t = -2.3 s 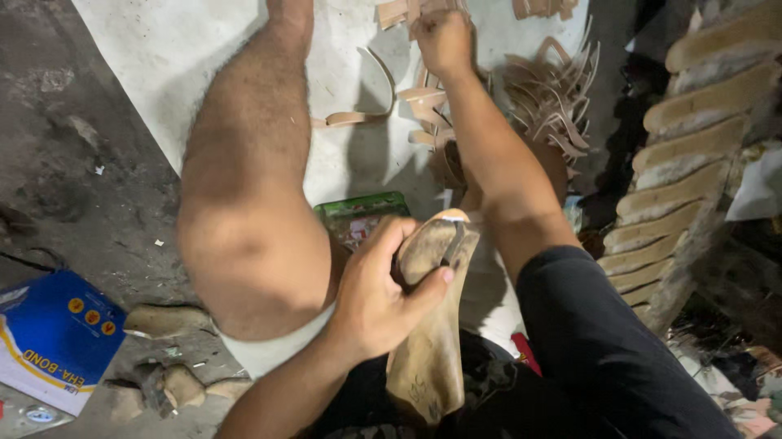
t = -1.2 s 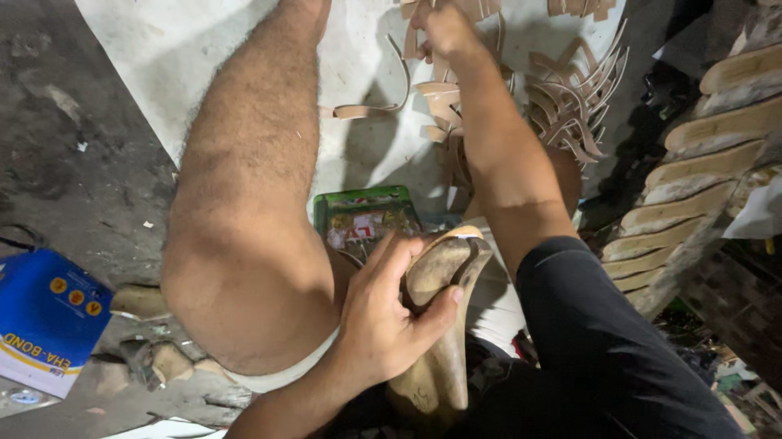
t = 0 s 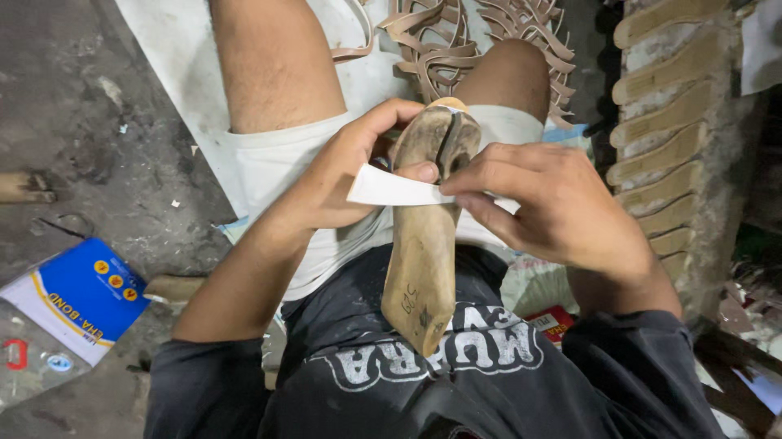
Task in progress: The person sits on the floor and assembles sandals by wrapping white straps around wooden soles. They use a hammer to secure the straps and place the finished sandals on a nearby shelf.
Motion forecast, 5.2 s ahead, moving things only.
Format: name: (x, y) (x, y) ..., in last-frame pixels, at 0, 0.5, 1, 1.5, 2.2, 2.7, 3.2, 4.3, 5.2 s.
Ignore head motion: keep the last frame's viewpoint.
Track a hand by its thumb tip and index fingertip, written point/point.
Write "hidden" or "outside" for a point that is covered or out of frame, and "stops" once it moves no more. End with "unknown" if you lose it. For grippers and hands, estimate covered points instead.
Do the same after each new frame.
wooden shoe last with sole: (425, 229) (424, 232) (428, 228) (433, 241) (429, 254) (422, 250) (422, 223) (386, 134) (397, 161)
white tapered strap: (403, 191) (423, 190) (428, 192) (433, 198) (446, 214) (432, 214) (431, 193) (407, 97) (422, 115)
white V-shaped strap: (365, 46) (365, 46) (365, 46) (365, 46) (365, 46) (365, 46) (365, 46) (364, 81) (387, 37)
left hand: (436, 180)/(440, 125) (409, 178)/(420, 136) (398, 178)/(415, 137) (385, 174)/(392, 165) (385, 179)/(404, 171) (378, 180)/(374, 160) (394, 191)/(416, 148) (388, 106)/(378, 88) (393, 128)/(382, 108)
right hand: (466, 207)/(454, 190) (465, 204)/(472, 179) (480, 185)/(483, 181) (492, 188)/(500, 186) (500, 203)/(506, 193) (478, 199)/(489, 193) (463, 181)/(474, 177) (368, 96)/(368, 86) (388, 60)/(381, 53)

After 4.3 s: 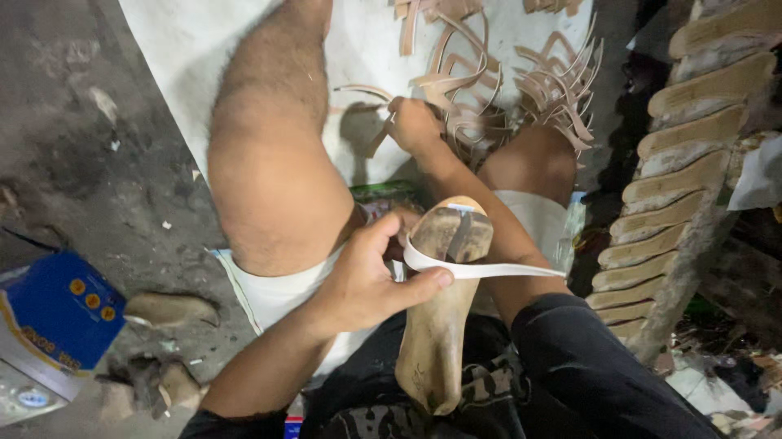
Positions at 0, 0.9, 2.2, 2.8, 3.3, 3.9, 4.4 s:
wooden shoe last with sole: (440, 305) (441, 322) (451, 379) (458, 387) (459, 383) (460, 393) (460, 399)
white tapered strap: (470, 271) (478, 286) (485, 338) (498, 345) (478, 346) (496, 358) (500, 365)
white V-shaped strap: (391, 105) (434, 90) (611, 422) outside (539, 405) (491, 385) (659, 399)
left hand: (449, 277)/(438, 239) (447, 294)/(436, 256) (458, 352)/(454, 307) (471, 359)/(470, 311) (469, 360)/(461, 313) (466, 362)/(456, 323) (470, 376)/(459, 332)
right hand: (392, 123)/(394, 112) (428, 109)/(422, 98) (620, 386)/(633, 358) (697, 421)/(718, 329) outside/(617, 366) outside/(519, 364) (651, 410)/(709, 373)

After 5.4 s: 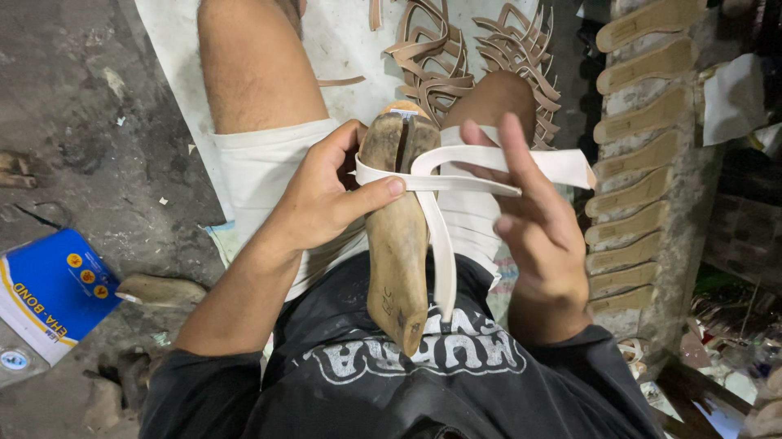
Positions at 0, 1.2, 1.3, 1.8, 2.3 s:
white V-shaped strap: (430, 161) (443, 130) (449, 106) (471, 184) (437, 162)
right hand: (494, 223)/(510, 124) (513, 113)/(509, 62) (513, 111)/(513, 78) (489, 204)/(493, 183) (480, 176)/(480, 157)

